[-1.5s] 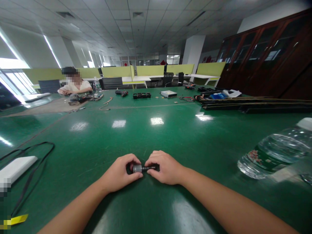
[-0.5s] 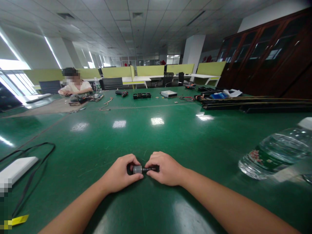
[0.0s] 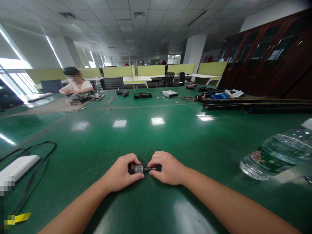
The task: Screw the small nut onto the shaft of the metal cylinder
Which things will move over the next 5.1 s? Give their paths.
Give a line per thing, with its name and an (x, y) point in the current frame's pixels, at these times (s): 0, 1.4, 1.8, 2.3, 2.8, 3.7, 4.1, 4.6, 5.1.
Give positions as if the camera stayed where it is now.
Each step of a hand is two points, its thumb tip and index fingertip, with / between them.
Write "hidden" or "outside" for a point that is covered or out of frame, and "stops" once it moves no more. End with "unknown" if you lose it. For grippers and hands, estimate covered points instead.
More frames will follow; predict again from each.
small black nut with spring: (156, 168) (161, 164) (162, 164) (156, 168) (154, 170) (154, 169) (154, 169) (155, 169) (156, 168)
right hand: (151, 173)/(148, 171) (158, 169)/(157, 168) (160, 169)/(159, 167) (152, 173)/(147, 168) (149, 176)/(147, 171) (149, 174)/(148, 171) (149, 174)/(148, 172) (151, 175)/(149, 172) (153, 173)/(150, 171)

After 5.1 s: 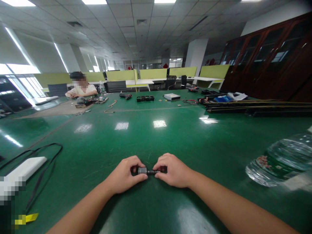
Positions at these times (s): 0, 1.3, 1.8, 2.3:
small black nut with spring: (160, 171) (168, 165) (167, 168) (158, 171)
right hand: (157, 176)/(154, 174) (167, 170)/(165, 169) (166, 173)/(163, 172) (152, 174)/(151, 172)

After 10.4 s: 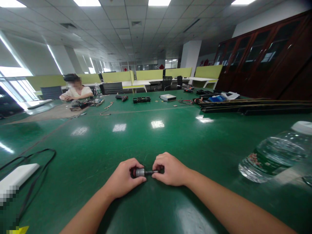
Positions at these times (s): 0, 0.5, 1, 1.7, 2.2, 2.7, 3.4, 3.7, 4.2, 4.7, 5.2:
small black nut with spring: (158, 171) (165, 166) (156, 170) (156, 173) (157, 171) (159, 170) (159, 170) (160, 171) (162, 170) (164, 169) (168, 167)
right hand: (154, 176)/(155, 173) (162, 172)/(162, 170) (153, 176)/(150, 172) (151, 178)/(150, 176) (153, 177)/(152, 175) (155, 176)/(155, 173) (155, 175)/(155, 172) (155, 175)/(153, 173) (157, 175)/(155, 172) (159, 173)/(157, 170) (166, 170)/(165, 168)

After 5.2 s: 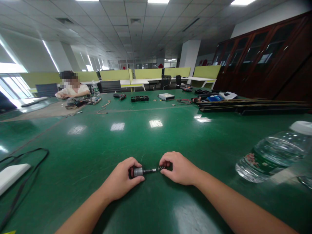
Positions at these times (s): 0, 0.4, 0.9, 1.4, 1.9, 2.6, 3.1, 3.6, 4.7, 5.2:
metal cylinder with shaft: (138, 172) (141, 173) (144, 176) stops
small black nut with spring: (165, 167) (157, 171) (157, 175) (158, 174) (159, 175) (162, 174) (164, 172) (168, 170) (157, 176) (158, 175)
left hand: (142, 178)/(141, 171) (143, 176)/(144, 172) (146, 184)/(148, 175) (147, 181)/(147, 176) (147, 181)/(147, 176) (146, 182)/(146, 176) (145, 180)/(145, 175) (145, 180)/(145, 175) (146, 182)/(144, 176) (146, 183)/(145, 176)
right hand: (163, 171)/(161, 168) (151, 176)/(149, 173) (153, 180)/(151, 176) (152, 180)/(149, 177) (154, 180)/(152, 177) (156, 180)/(156, 177) (159, 178)/(159, 176) (165, 175)/(165, 174) (152, 181)/(149, 177) (153, 181)/(151, 177)

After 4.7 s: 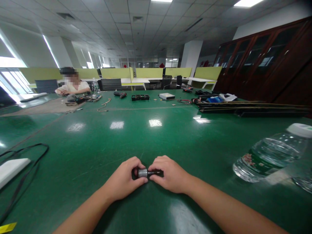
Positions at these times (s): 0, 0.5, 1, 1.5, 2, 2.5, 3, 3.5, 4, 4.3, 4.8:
small black nut with spring: (156, 173) (157, 173) (159, 172) (161, 172) (163, 170) (167, 168) (157, 172) (157, 173) stops
right hand: (151, 178)/(148, 174) (152, 178)/(150, 174) (154, 178)/(153, 174) (156, 177)/(154, 174) (158, 176)/(157, 173) (164, 173)/(163, 171) (154, 177)/(149, 174) (152, 179)/(149, 175) (151, 179)/(149, 176) (153, 179)/(150, 176) (154, 179)/(153, 176)

